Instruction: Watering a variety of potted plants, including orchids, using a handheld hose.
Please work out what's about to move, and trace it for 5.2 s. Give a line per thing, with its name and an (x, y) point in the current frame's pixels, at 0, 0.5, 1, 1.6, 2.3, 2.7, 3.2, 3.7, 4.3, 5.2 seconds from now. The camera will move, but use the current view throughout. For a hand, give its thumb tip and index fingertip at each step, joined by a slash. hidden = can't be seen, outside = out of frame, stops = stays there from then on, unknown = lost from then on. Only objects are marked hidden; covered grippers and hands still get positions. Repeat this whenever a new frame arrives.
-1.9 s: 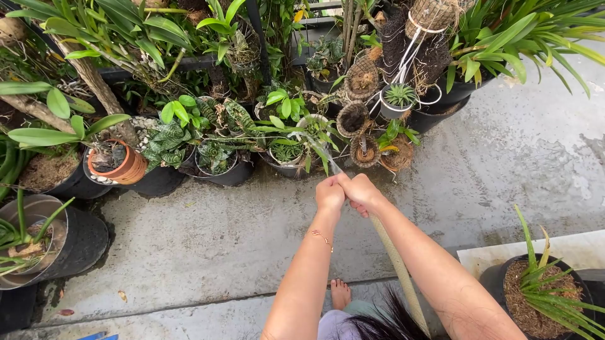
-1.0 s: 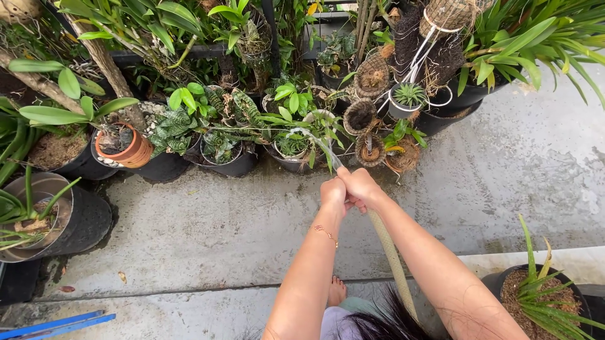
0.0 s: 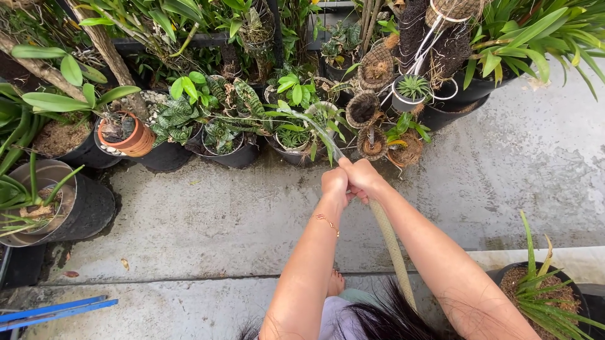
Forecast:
beige garden hose: (389, 236) (390, 235) (390, 233) (394, 233) (397, 235) (403, 233) stops
left hand: (340, 172)/(349, 175) (340, 171)/(348, 175) (341, 172)/(350, 176) (344, 174)/(352, 178) (351, 175)/(357, 177) (360, 173)/(365, 175) (363, 173)/(368, 176) (360, 172)/(366, 176) stops
right hand: (342, 163)/(348, 184) (343, 164)/(348, 184) (343, 163)/(348, 184) (348, 164)/(351, 184) (353, 163)/(357, 184) (361, 162)/(363, 183) (367, 162)/(368, 182) (362, 161)/(364, 183) (361, 160)/(361, 182) (362, 161)/(365, 186)

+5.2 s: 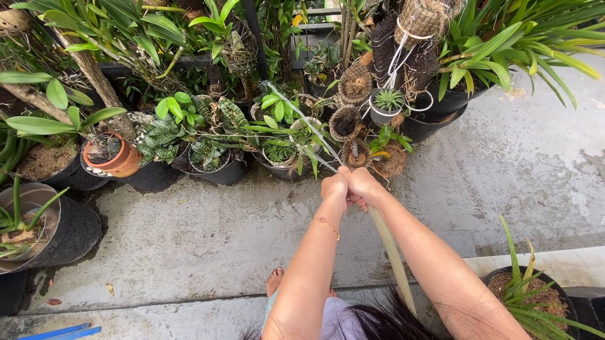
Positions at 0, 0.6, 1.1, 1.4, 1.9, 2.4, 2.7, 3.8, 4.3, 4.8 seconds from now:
beige garden hose: (388, 241) (390, 242) (396, 245) (394, 244) (392, 242) (400, 242) (405, 247) (437, 267) stops
left hand: (339, 181)/(346, 186) (342, 178)/(350, 186) (352, 178)/(359, 185) (350, 179)/(357, 185) (348, 178)/(353, 183) (353, 173)/(360, 176) (356, 171)/(363, 174) (411, 168)/(415, 176) (413, 162)/(415, 171) (411, 161)/(415, 171)
right hand: (343, 171)/(347, 195) (347, 169)/(348, 192) (357, 168)/(357, 191) (353, 168)/(354, 191) (351, 168)/(352, 190) (356, 162)/(358, 185) (361, 160)/(362, 184) (419, 161)/(411, 181) (425, 159)/(417, 178) (422, 159)/(413, 177)

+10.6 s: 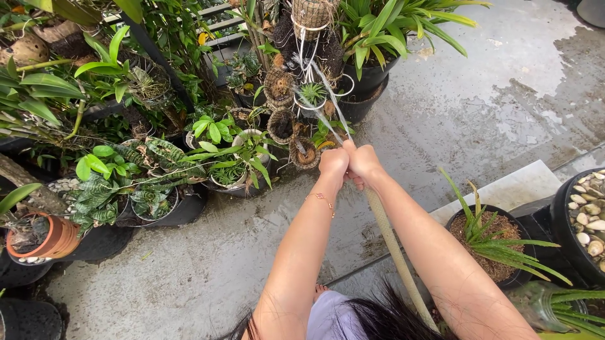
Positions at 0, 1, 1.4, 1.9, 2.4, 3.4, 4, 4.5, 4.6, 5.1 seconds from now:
left hand: (339, 151)/(344, 159) (334, 154)/(339, 162) (332, 153)/(337, 162) (335, 156)/(338, 164) (336, 156)/(339, 163) (336, 158)/(339, 163) (335, 157)/(339, 164) (335, 159)/(339, 163) (334, 160)/(337, 164) (327, 162)/(331, 165)
right hand: (347, 145)/(345, 168) (343, 148)/(342, 169) (341, 148)/(340, 171) (341, 148)/(340, 172) (342, 149)/(341, 173) (342, 150)/(343, 173) (342, 149)/(342, 172) (339, 149)/(342, 173) (339, 150)/(341, 172) (332, 150)/(334, 173)

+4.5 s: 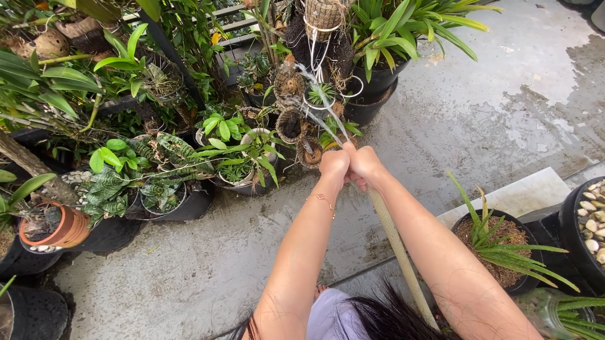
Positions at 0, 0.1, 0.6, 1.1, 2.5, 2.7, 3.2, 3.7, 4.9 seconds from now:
beige garden hose: (393, 236) (394, 236) (389, 236) (375, 233) (369, 231) (368, 231) (368, 231) (369, 231) (307, 260)
left hand: (343, 157)/(346, 162) (342, 158)/(344, 162) (334, 159)/(339, 163) (302, 164)/(309, 172) (298, 168)/(303, 174) (297, 167)/(303, 174) (298, 168)/(304, 174) (298, 167)/(304, 174) (205, 190)/(217, 194)
right hand: (347, 147)/(349, 171) (346, 148)/(348, 170) (339, 148)/(341, 171) (310, 157)/(317, 180) (304, 160)/(311, 183) (303, 159)/(310, 183) (302, 161)/(309, 183) (302, 161)/(310, 185) (214, 180)/(227, 199)

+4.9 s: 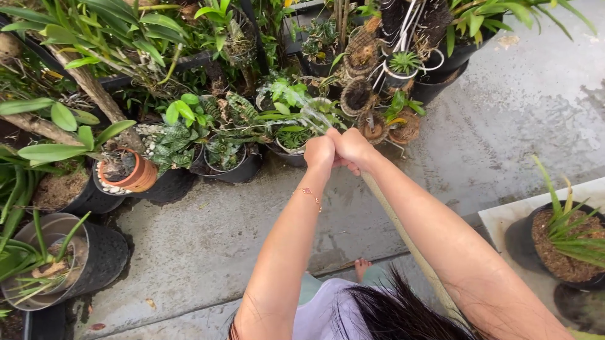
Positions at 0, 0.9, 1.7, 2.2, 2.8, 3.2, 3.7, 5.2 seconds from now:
beige garden hose: (405, 236) (310, 225) (316, 215) (300, 218) (260, 220) (260, 220) (258, 177) (274, 165)
left hand: (325, 141)/(330, 148) (239, 144)/(252, 150) (248, 141)/(260, 151) (242, 145)/(253, 153) (205, 135)/(221, 141) (208, 137)/(220, 143) (210, 114)/(221, 124) (226, 111)/(236, 116)
right hand: (333, 134)/(337, 156) (250, 135)/(254, 159) (255, 133)/(259, 155) (252, 137)/(254, 159) (214, 127)/(217, 150) (215, 130)/(215, 151) (212, 110)/(217, 129) (230, 102)/(233, 120)

